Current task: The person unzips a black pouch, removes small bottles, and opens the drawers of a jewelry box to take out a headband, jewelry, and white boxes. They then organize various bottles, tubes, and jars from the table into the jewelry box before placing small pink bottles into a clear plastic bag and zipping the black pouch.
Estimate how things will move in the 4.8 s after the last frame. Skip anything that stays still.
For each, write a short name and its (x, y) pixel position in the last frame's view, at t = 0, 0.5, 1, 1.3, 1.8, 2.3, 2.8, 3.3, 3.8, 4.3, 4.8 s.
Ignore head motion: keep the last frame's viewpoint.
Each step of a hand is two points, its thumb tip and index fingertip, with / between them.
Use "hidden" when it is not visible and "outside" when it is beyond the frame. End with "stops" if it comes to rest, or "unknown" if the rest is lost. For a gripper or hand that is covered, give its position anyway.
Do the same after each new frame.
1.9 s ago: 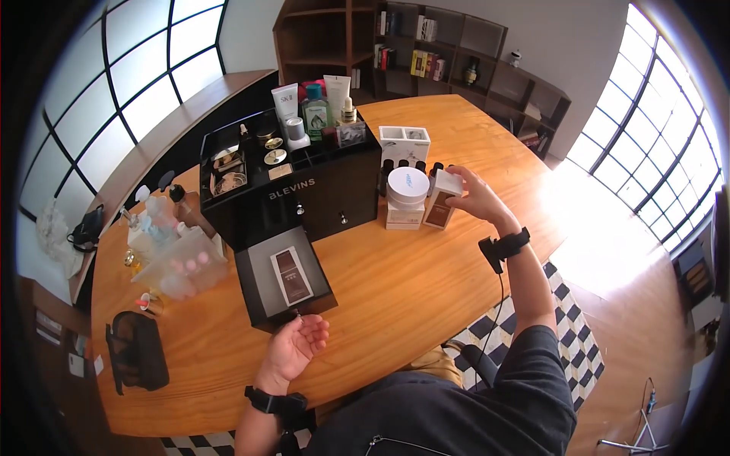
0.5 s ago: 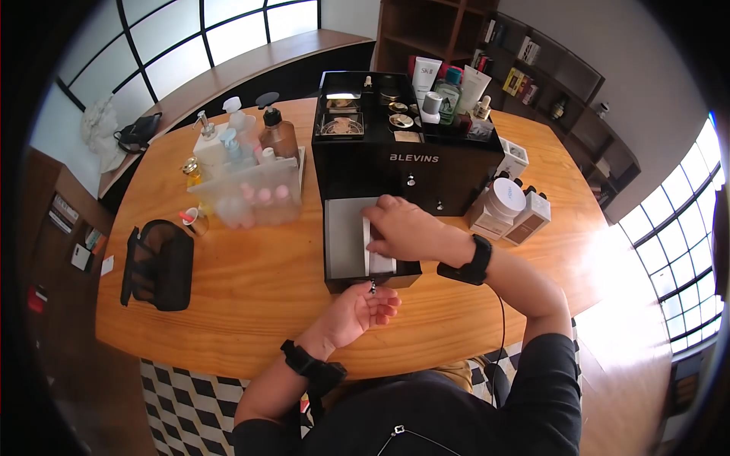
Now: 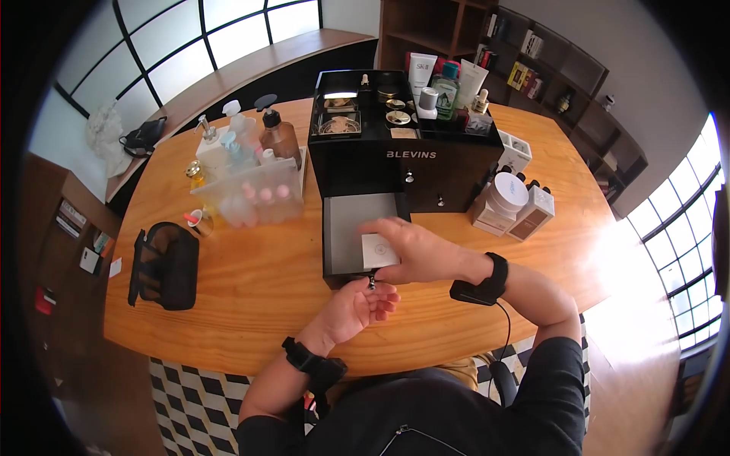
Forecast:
white carton with dark brown panel: (380, 251) (536, 229) (583, 255) (584, 244) (579, 234) (555, 228) (558, 226) stops
small black drawer: (360, 239) (360, 239) (360, 239) (360, 239) (363, 234) (362, 216) (367, 203) hidden hidden hidden hidden
wide black jewelry drawer: (408, 174) (408, 174) (408, 174) (408, 174) (408, 174) (408, 174) (408, 174) (398, 175) (411, 206) (407, 220) (405, 221)
black hair ties: hidden hidden hidden hidden hidden hidden hidden hidden (530, 234) (530, 234) (489, 238)
left hand: (363, 278)/(391, 290) (356, 272)/(385, 283) (355, 272)/(383, 281) (352, 273)/(381, 280) (351, 273)/(377, 281) (352, 242)/(382, 251) (376, 197)/(396, 204) (404, 176)/(416, 183) (417, 243)/(433, 254) (414, 275)/(439, 278) (416, 285)/(441, 277)
right hand: (383, 274)/(363, 230) (545, 211)/(539, 166) (596, 236)/(590, 219) (584, 232)/(592, 216) (573, 224)/(581, 210) (541, 243)/(541, 218) (542, 239)/(542, 216) (548, 238)/(547, 214) (590, 231)/(587, 215) (523, 245)/(519, 228) (491, 233)/(491, 216)

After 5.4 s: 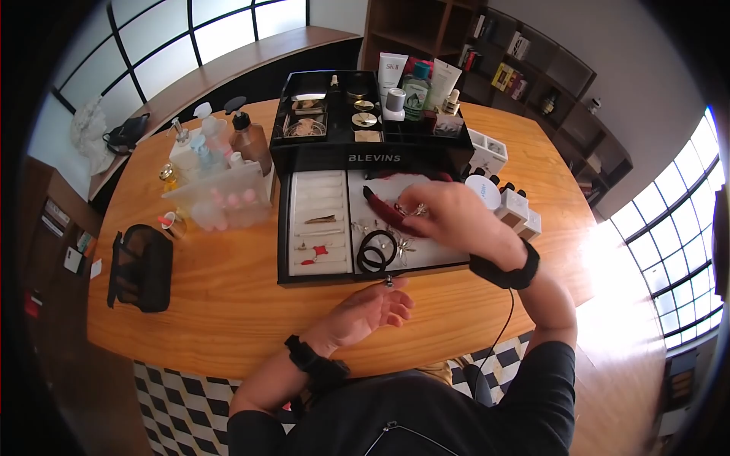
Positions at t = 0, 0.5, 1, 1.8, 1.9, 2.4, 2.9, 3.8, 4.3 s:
red headband: (401, 212) (417, 213) (528, 238) (505, 282) (501, 292) stops
red and gold beaded bracelets: (413, 209) (413, 209) (413, 209) (413, 209) (413, 209) (414, 209) (512, 196) (550, 263) (508, 275)
right hand: (410, 226)/(407, 207) (445, 232)/(442, 220) (553, 285)/(561, 274) (524, 292)/(524, 277) (513, 279)/(513, 262) (424, 228)/(410, 193) (514, 219)/(506, 181) (547, 275)/(550, 254) (508, 285)/(504, 262)

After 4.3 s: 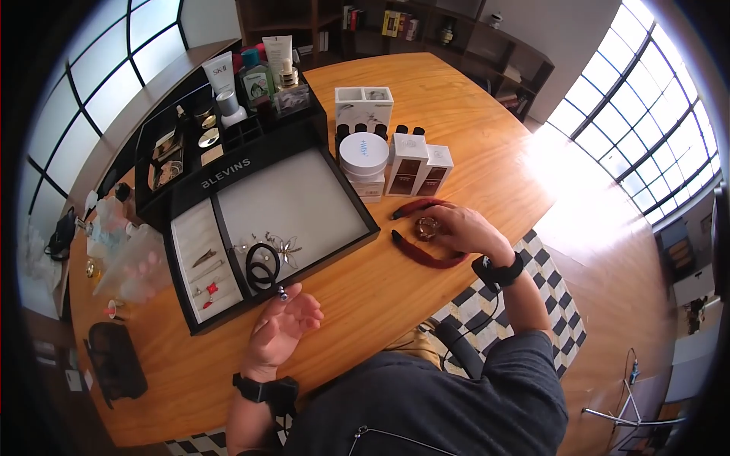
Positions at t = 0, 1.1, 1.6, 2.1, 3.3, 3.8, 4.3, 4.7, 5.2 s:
black hair ties: (262, 267) (260, 268) (307, 217) (329, 230) (324, 236) (334, 211) (440, 232) (403, 235) (378, 249)
silver flower hair ornament: (274, 247) hidden (296, 252) (302, 245) (297, 252) (299, 223) (417, 226) (388, 240) (367, 256)
right hand: (433, 237)/(419, 215) (263, 265)/(250, 248) (315, 211)/(300, 201) (334, 221)/(316, 213) (328, 230)/(305, 222) (330, 208)/(318, 198) (441, 228)/(433, 221) (405, 231)/(400, 224) (390, 233)/(385, 222)

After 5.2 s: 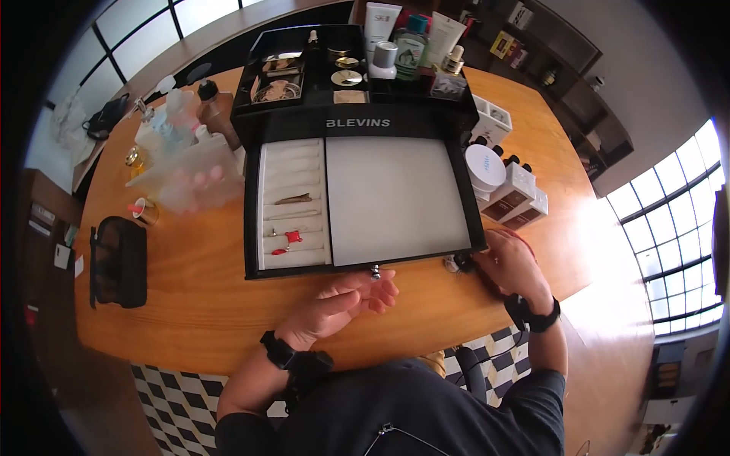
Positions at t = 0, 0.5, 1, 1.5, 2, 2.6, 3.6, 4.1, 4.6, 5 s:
wide black jewelry drawer: (363, 205) (363, 205) (363, 205) (363, 205) (363, 205) (363, 205) (353, 207) (353, 211) (354, 199) (354, 170)
left hand: (354, 295)/(388, 279) (355, 290)/(384, 289) (353, 291)/(379, 289) (365, 279)/(392, 285) (364, 274)/(379, 282) (370, 279)/(376, 283) (353, 279)/(361, 276) (318, 289)/(316, 273) (340, 278)/(353, 262) (328, 264)/(356, 239)
right hand: (482, 251)/(481, 239) (396, 274)/(383, 256) (393, 272)/(384, 255) (391, 271)/(386, 259) (392, 267)/(385, 256) (389, 270)/(383, 256) (431, 268)/(419, 249) (436, 264)/(418, 249) (438, 243)/(430, 226) (422, 191)/(424, 182)

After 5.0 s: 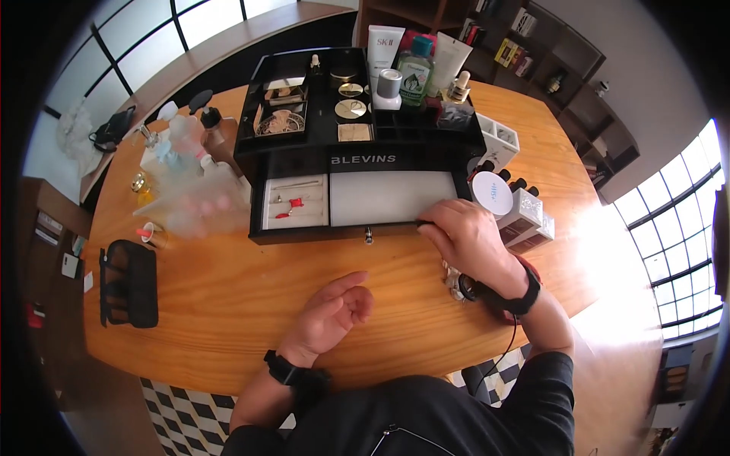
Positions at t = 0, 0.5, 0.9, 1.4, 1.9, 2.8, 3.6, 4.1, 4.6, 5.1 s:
wide black jewelry drawer: (360, 204) (362, 188) (363, 180) stops
small dark bottle with ribbon bow: (455, 115) (455, 115) (455, 115) (455, 115) (455, 115) (455, 115) (455, 115) (457, 117) (459, 101) (516, 256)
left hand: (336, 300)/(364, 274) (340, 298)/(364, 277) (338, 295)/(363, 276) (325, 284)/(348, 269) (326, 285)/(344, 270) (292, 263)/(300, 255) (460, 103)/(458, 85) (446, 119)/(455, 102) (461, 88)/(454, 79) (517, 249)/(519, 246)
right hand: (428, 228)/(430, 219) (420, 190)/(410, 157) (416, 184)/(414, 136) (397, 263)/(399, 235) (484, 337)/(492, 324) (599, 281)/(600, 283) (580, 236)/(574, 233) (576, 231)/(572, 230) (572, 229)/(570, 229) (570, 229)/(569, 229)

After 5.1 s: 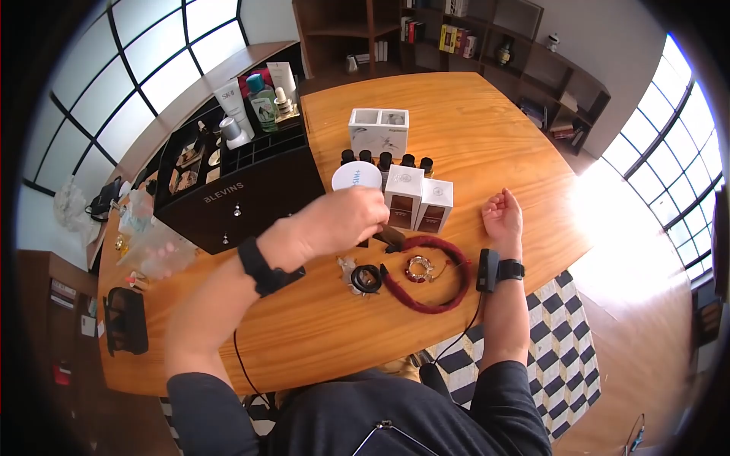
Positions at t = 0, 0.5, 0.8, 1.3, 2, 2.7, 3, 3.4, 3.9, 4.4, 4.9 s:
white bottle with silver cap: (233, 132) (233, 132) (233, 132) (233, 132) (233, 126) (233, 116) (324, 227) (322, 228) (315, 236) stops
gold dropper bottle: (283, 104) (283, 104) (283, 104) (283, 104) (283, 104) (283, 104) (283, 104) (283, 104) (284, 103) (273, 80) (361, 222)
left hand: (377, 229)/(379, 224) (386, 228)/(383, 230) (391, 235)/(393, 226) (387, 232)/(401, 217) (236, 129)/(243, 113) (231, 114)/(227, 91) (324, 225)/(330, 205) (328, 221)/(337, 203) (290, 114)/(282, 99) (271, 79)/(262, 69) (360, 233)/(359, 213)

